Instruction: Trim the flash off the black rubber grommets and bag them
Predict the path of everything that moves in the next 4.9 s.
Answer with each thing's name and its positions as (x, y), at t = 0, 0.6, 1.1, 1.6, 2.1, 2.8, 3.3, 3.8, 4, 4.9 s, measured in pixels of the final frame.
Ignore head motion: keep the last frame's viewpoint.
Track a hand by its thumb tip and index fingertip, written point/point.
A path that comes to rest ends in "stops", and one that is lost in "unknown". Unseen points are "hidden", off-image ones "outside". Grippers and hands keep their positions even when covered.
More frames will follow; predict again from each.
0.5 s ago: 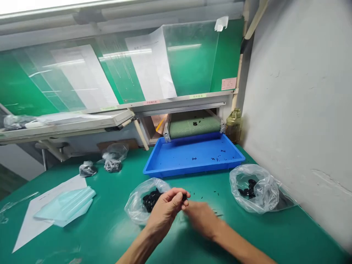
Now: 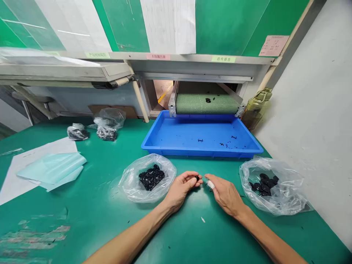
small black rubber grommet: (197, 178) (199, 179) (199, 179) (200, 182) stops
left hand: (198, 179)/(198, 175) (200, 179)/(201, 177) (201, 182)/(201, 179) (203, 185)/(200, 182) (201, 185)/(201, 182) (203, 184)/(200, 182) (203, 185)/(200, 183) (204, 188)/(201, 187) (204, 186)/(201, 186) (203, 183)/(201, 183)
right hand: (215, 185)/(204, 177) (214, 186)/(205, 179) (213, 185)/(205, 182) (212, 185)/(205, 184) (212, 188)/(207, 195) (214, 184)/(205, 179) (210, 186)/(199, 183) (211, 189)/(204, 191) (210, 190)/(206, 191) (216, 184)/(210, 183)

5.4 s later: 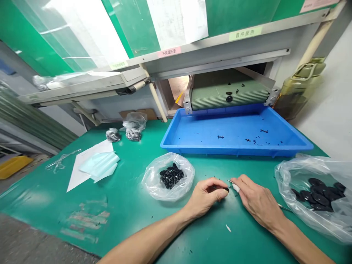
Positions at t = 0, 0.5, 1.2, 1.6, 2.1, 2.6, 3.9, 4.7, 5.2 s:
slim metal trimming knife: (257, 196) (255, 193) (250, 191) (247, 190) (250, 189) (256, 186) (258, 191) (256, 190) (256, 194)
small black rubber grommet: (226, 189) (195, 180) hidden hidden hidden hidden hidden hidden hidden
round black rubber disc grommet: (229, 94) (229, 94) (229, 94) (232, 92) (235, 105) (228, 180) (232, 180) (232, 181) (233, 187)
left hand: (228, 192)/(228, 188) (193, 184)/(194, 178) (196, 137)/(197, 135) (232, 96)/(235, 89) (238, 103)/(236, 101) (232, 185)/(227, 178) (234, 177)/(235, 178) (235, 180)/(234, 174) (238, 183)/(236, 181)
right hand: (240, 186)/(232, 184) (240, 186)/(232, 185) (239, 187)/(230, 185) (238, 189)/(231, 186) (240, 187)/(233, 183) (245, 177)/(237, 174) (241, 180)/(232, 179) (248, 180)/(235, 173) (245, 187)/(235, 184)

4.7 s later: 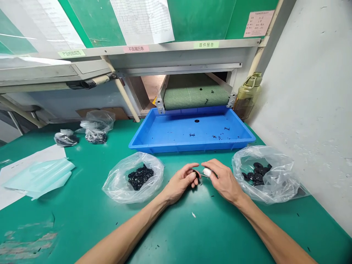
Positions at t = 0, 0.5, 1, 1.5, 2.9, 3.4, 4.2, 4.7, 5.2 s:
slim metal trimming knife: (217, 180) (216, 183) (218, 182) (218, 180) (212, 182) (215, 178) (218, 171) (218, 171) (215, 179)
round black rubber disc grommet: (197, 175) (195, 180) (194, 182) (193, 177) hidden hidden hidden hidden hidden
small black rubber grommet: (192, 135) (192, 135) (192, 135) (192, 135) (192, 135) (192, 135) (192, 135) (203, 127) (194, 175)
left hand: (198, 173)/(199, 168) (200, 175)/(200, 174) (195, 173)/(196, 175) (193, 170)/(194, 171) (252, 169)/(261, 167) (249, 191)/(272, 196) (202, 128)/(206, 127) (204, 130)/(206, 126) (196, 178)/(194, 167)
right hand: (209, 171)/(200, 167) (207, 178)/(199, 177) (204, 183)/(193, 180) (204, 176)/(197, 171) (205, 175)/(197, 179) unknown

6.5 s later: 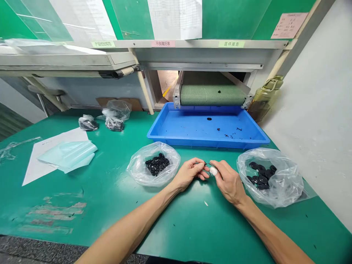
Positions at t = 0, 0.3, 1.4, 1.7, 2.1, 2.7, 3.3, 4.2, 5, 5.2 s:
small black rubber grommet: (205, 164) (206, 167) (210, 171) (206, 173) (206, 172) hidden hidden hidden hidden hidden
small black rubber grommet: (218, 129) (218, 129) (218, 129) (218, 129) (218, 129) (218, 129) (217, 127) (203, 166) stops
left hand: (204, 163)/(204, 164) (207, 164)/(207, 169) (209, 168)/(207, 169) (208, 168)/(206, 172) (207, 169)/(205, 173) (209, 142)/(210, 139) (227, 124)/(224, 123) (205, 163)/(206, 161) (204, 165)/(204, 161) (204, 165)/(201, 162)
right hand: (214, 169)/(207, 162) (213, 170)/(205, 165) (218, 172)/(209, 167) (215, 175)/(208, 172) (215, 174)/(207, 171) (215, 171)/(211, 170) (212, 173)/(208, 169) (217, 172)/(208, 166) (217, 174)/(208, 171) (215, 175)/(208, 169)

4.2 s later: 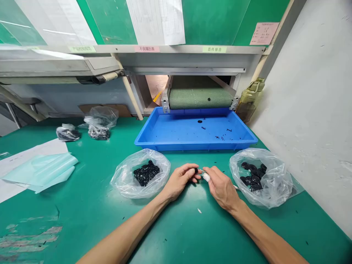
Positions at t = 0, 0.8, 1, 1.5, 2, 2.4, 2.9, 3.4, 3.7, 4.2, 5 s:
small black rubber grommet: (196, 171) (195, 169) (195, 170) (194, 169) (196, 171) (197, 172) (196, 171) (197, 173) (198, 175) (199, 175) (200, 178)
left hand: (198, 168)/(199, 166) (196, 170)/(196, 166) (197, 170)/(194, 167) (197, 169)/(196, 167) (199, 171)/(196, 169) (200, 173)/(197, 168) (200, 174)/(198, 169) (201, 175)/(199, 171) (201, 176)/(199, 172) (202, 177)/(201, 174) (202, 180)/(203, 177)
right hand: (210, 177)/(201, 170) (210, 178)/(202, 175) (209, 179)/(202, 174) (207, 178)/(202, 177) (208, 175)/(205, 177) (207, 178)/(202, 177) (209, 179)/(201, 177) (208, 178)/(200, 175) (208, 178)/(201, 179) (209, 180)/(203, 182) (208, 180)/(210, 187)

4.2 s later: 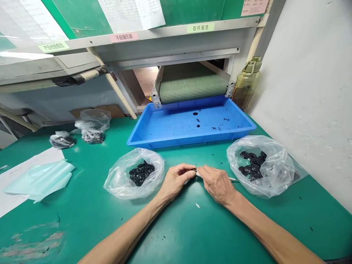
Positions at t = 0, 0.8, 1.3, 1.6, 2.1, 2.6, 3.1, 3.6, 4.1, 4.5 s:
right hand: (206, 174)/(200, 177) (204, 174)/(206, 181) (204, 174)/(202, 181) (204, 171)/(203, 178) (205, 172)/(199, 173) (206, 172)/(197, 173) (203, 174)/(196, 176) (203, 174)/(198, 179) stops

